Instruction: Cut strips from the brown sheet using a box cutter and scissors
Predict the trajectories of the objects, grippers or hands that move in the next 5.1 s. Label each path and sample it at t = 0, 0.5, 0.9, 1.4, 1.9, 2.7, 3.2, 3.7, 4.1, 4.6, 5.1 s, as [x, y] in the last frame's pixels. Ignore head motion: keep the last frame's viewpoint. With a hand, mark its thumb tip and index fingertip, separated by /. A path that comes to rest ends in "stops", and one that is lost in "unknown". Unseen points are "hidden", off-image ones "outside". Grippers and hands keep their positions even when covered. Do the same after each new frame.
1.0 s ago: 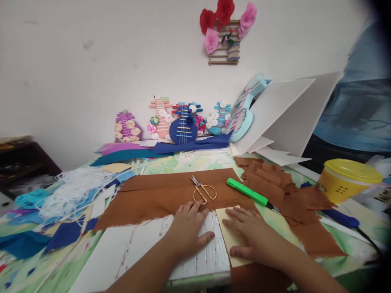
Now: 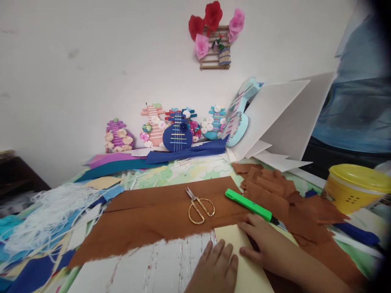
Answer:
green box cutter: [250, 206] [250, 206] [250, 206] [247, 203] [247, 189] [298, 172] [264, 268] [255, 236] [300, 188] [234, 200] [243, 206]
small brown fabric scrap: hidden hidden hidden hidden [279, 235] [230, 229] [225, 244] [242, 204] [266, 194] hidden hidden
left hand: [232, 270]/[235, 257] [235, 278]/[234, 254] [248, 290]/[235, 257] [252, 286]/[238, 260] [254, 290]/[239, 262] [256, 292]/[245, 259] unknown
right hand: [243, 250]/[240, 236] [239, 245]/[245, 241] [206, 204]/[211, 208] [247, 215]/[247, 204] [247, 195]/[254, 203] [261, 181]/[256, 179] [238, 226]/[228, 226] [261, 211]/[250, 198] [306, 186]/[300, 165] [221, 206]/[218, 209] [221, 223]/[219, 215]

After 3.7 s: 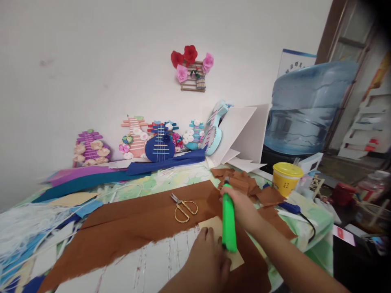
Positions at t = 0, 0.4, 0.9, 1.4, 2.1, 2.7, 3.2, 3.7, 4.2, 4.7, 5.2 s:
green box cutter: [229, 218] [256, 180] [213, 193] [219, 197] [218, 197] [218, 196] [219, 197] [219, 195] [220, 195] stops
small brown fabric scrap: [219, 198] [236, 188] hidden hidden hidden hidden hidden hidden hidden hidden hidden
left hand: [231, 260]/[226, 249] [230, 261]/[222, 239] [230, 265]/[222, 240] [233, 268]/[223, 241] [234, 266]/[224, 241] [232, 265]/[223, 240] [218, 240]/[216, 237] [217, 242]/[221, 239] [222, 247]/[221, 240] [218, 238]/[216, 235] [217, 239]/[218, 239]
right hand: [231, 198]/[223, 191] [259, 178]/[255, 163] [203, 200]/[200, 204] [203, 214]/[202, 209] [204, 215]/[202, 209] [204, 215]/[202, 211] [205, 215]/[204, 211] [205, 214]/[204, 210] [207, 214]/[205, 210] [207, 215]/[207, 212] [208, 214]/[209, 211]

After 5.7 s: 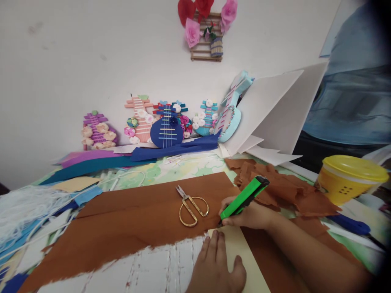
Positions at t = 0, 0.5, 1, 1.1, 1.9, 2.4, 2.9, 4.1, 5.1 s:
left hand: [234, 262]/[234, 256] [236, 261]/[232, 253] [230, 262]/[235, 257] [232, 262]/[234, 256] [230, 264]/[236, 257] [227, 262]/[235, 258] [227, 263]/[237, 250] [239, 286]/[232, 241] [234, 283]/[231, 240]
right hand: [223, 225]/[223, 218] [225, 226]/[225, 219] [226, 225]/[227, 219] [227, 225]/[228, 218] [230, 225]/[232, 217] [231, 220]/[233, 214] [231, 223]/[231, 216] [233, 223]/[235, 216] [236, 222]/[238, 216]

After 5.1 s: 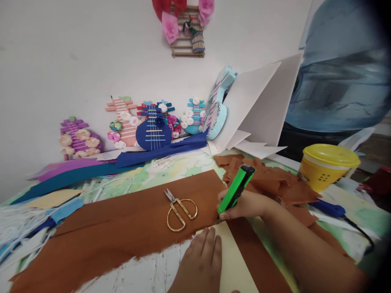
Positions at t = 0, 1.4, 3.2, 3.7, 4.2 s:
green box cutter: [235, 190] [236, 187] outside hidden hidden
left hand: [224, 281]/[220, 238] [211, 261]/[222, 238] [229, 281]/[218, 238] stops
right hand: [222, 220]/[224, 214] [227, 218]/[228, 212] outside unknown

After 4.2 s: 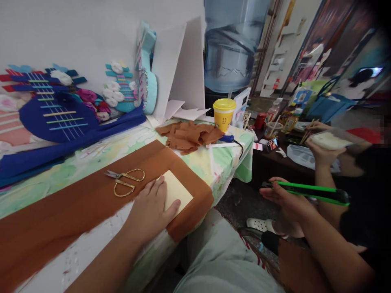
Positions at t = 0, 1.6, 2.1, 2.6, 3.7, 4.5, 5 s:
green box cutter: [307, 192] hidden [177, 133] [190, 102] [183, 149] [183, 148] [195, 112]
rectangular brown fabric piece: [298, 267] hidden [181, 136] [169, 132] stops

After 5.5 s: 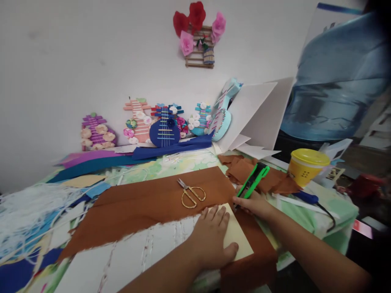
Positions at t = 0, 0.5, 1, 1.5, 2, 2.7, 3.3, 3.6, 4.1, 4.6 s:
right hand: [233, 195]/[239, 199] [230, 200]/[236, 197] [230, 199]/[236, 197] [230, 200]/[236, 197] [232, 202]/[236, 199] [230, 202]/[235, 201] [232, 204]/[233, 201] [233, 202]/[239, 203] [233, 203]/[239, 202] [235, 206]/[240, 201]

